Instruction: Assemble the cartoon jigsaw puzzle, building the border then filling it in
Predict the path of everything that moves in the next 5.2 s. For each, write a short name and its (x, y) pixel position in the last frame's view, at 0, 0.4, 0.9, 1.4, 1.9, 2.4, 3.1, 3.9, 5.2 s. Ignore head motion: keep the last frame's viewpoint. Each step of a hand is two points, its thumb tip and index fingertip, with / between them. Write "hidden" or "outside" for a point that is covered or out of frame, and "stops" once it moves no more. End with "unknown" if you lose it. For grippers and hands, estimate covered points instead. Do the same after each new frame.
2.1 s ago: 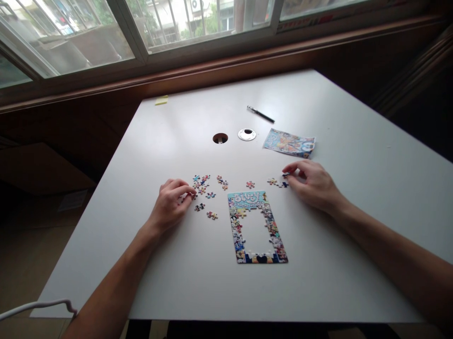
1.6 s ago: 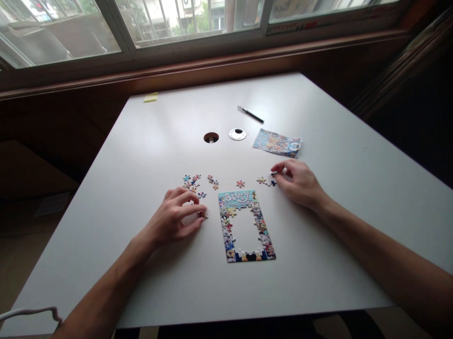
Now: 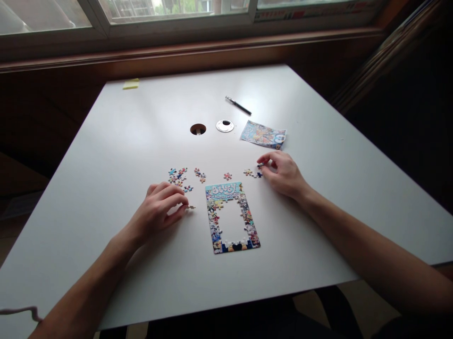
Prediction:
red, green and yellow puzzle piece: (190, 207) (174, 190) (163, 186) (190, 208) stops
red puzzle piece: (182, 170) (182, 170) (182, 170) (182, 170) (182, 170) (184, 168) (242, 189) (233, 200) (228, 203)
left hand: (183, 205)/(185, 207) (172, 191)/(174, 191) (163, 186)/(165, 186) (184, 209)/(188, 210) (182, 171)/(180, 171) (184, 168)/(182, 167) (240, 195)/(234, 187) (210, 209)/(219, 207) (212, 211)/(227, 205)
right hand: (263, 167)/(258, 164) (263, 167)/(258, 164) (262, 166)/(259, 164) (262, 167)/(258, 163) (265, 166)/(259, 162) (265, 165)/(258, 160) (250, 193)/(249, 191) (238, 198)/(239, 201) (234, 201)/(236, 204)

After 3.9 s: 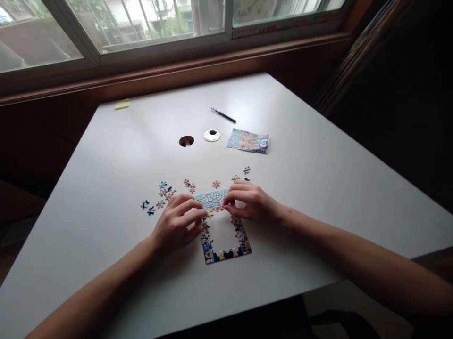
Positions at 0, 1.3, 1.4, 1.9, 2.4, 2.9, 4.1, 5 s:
left hand: (199, 219)/(208, 217) (202, 221)/(216, 213) (202, 221)/(216, 213) (203, 221)/(216, 213) (203, 221)/(216, 214) (206, 221)/(215, 212) (163, 206)/(169, 206) (151, 198)/(158, 196)
right hand: (225, 206)/(226, 209) (222, 209)/(225, 212) (222, 209)/(225, 212) (223, 209)/(224, 212) (221, 212)/(222, 214) (221, 210)/(223, 213) (237, 181)/(249, 191) (237, 182)/(248, 192)

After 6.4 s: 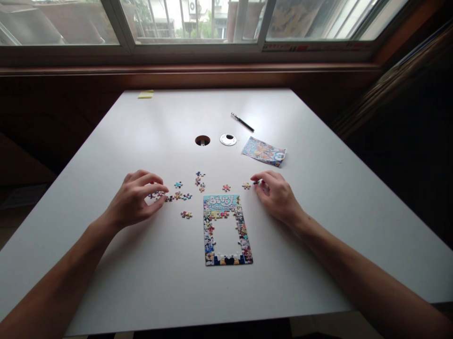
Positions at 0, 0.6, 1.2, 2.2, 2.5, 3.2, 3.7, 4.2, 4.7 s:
dark multicoloured puzzle piece: (168, 199) (168, 190) (217, 188) stops
orange patterned puzzle piece: hidden hidden hidden hidden hidden hidden (176, 195) (226, 233) (223, 236)
left hand: (165, 197)/(167, 194) (166, 192)/(165, 190) (219, 186)/(216, 189) (186, 212)/(190, 208) (177, 206)/(181, 202) (176, 197)/(180, 193) (177, 196)/(179, 196) (224, 239)/(231, 237) (222, 243)/(217, 236)
right hand: (259, 185)/(251, 181) (255, 187)/(248, 186) (256, 186)/(249, 186) (255, 189)/(247, 189) (255, 189)/(247, 190) (255, 190)/(247, 190) (254, 190)/(246, 189) (227, 243)/(229, 238) (229, 244)/(224, 239)

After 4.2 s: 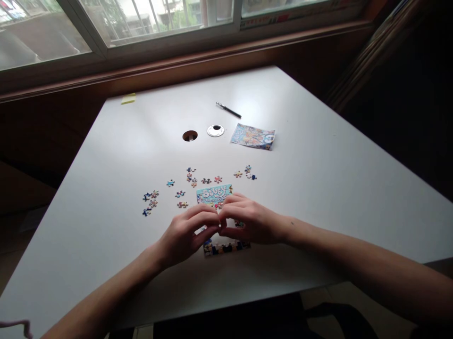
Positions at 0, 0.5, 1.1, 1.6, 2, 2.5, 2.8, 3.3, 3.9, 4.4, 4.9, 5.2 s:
orange patterned puzzle piece: (219, 224) (217, 227) (229, 200) (242, 184) stops
yellow patterned puzzle piece: (239, 174) (239, 174) (239, 174) (239, 174) (239, 174) (243, 176) (226, 197) (220, 224) (223, 209) (229, 201) (241, 172) (240, 170)
left hand: (217, 230)/(222, 227) (216, 234)/(210, 228) (194, 212)/(193, 213) (195, 213)/(193, 215) (195, 213)/(195, 215) (195, 214)/(195, 215) (207, 217)/(212, 210) (218, 228)/(221, 220) (209, 218)/(209, 208) (198, 210)/(203, 208) stops
right hand: (221, 233)/(222, 228) (222, 234)/(217, 229) (233, 201)/(232, 199) (251, 184)/(249, 183) (246, 175)/(238, 172) (245, 177)/(245, 176) (232, 197)/(228, 197) (221, 221)/(224, 216) (228, 211)/(224, 207) (232, 204)/(229, 200) (243, 175)/(246, 171) (241, 175)/(246, 171)

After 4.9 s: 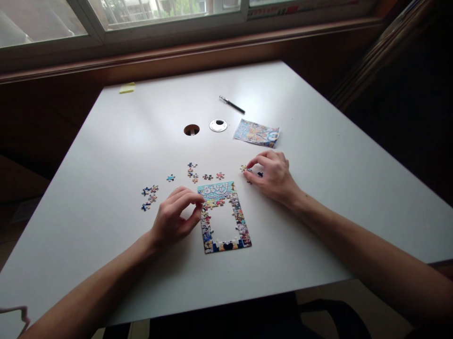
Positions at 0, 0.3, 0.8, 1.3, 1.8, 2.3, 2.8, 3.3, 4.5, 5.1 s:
yellow patterned puzzle piece: (243, 169) (243, 167) (235, 176) (218, 208) (216, 218) (224, 207) (235, 189) (229, 202) (226, 202) (225, 202)
left hand: (199, 206)/(205, 206) (200, 206)/(206, 205) (205, 207)/(209, 203) (217, 218)/(222, 212) (209, 220)/(219, 217) (207, 223)/(209, 214) (199, 216)/(200, 213) (201, 216)/(203, 213) (214, 224)/(224, 208) (213, 224)/(225, 208)
right hand: (246, 172)/(248, 168) (244, 172)/(248, 168) (238, 182)/(242, 179) (223, 211)/(221, 207) (223, 219)/(222, 211) (230, 207)/(229, 204) (238, 192)/(237, 188) (232, 203)/(234, 200) (232, 202)/(230, 198) (233, 202)/(229, 205)

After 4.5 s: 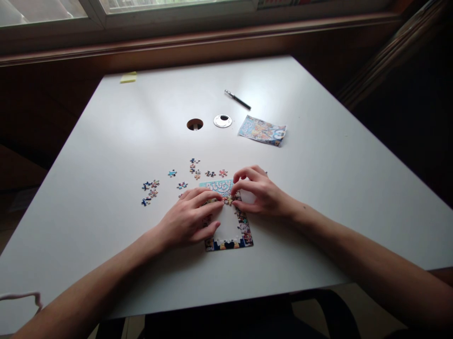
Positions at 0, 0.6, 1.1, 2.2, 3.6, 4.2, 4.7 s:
left hand: (215, 222)/(227, 207) (215, 222)/(227, 207) (216, 223)/(227, 206) (217, 223)/(228, 203) (221, 229)/(231, 203) (212, 214)/(221, 205) (174, 191)/(181, 171)

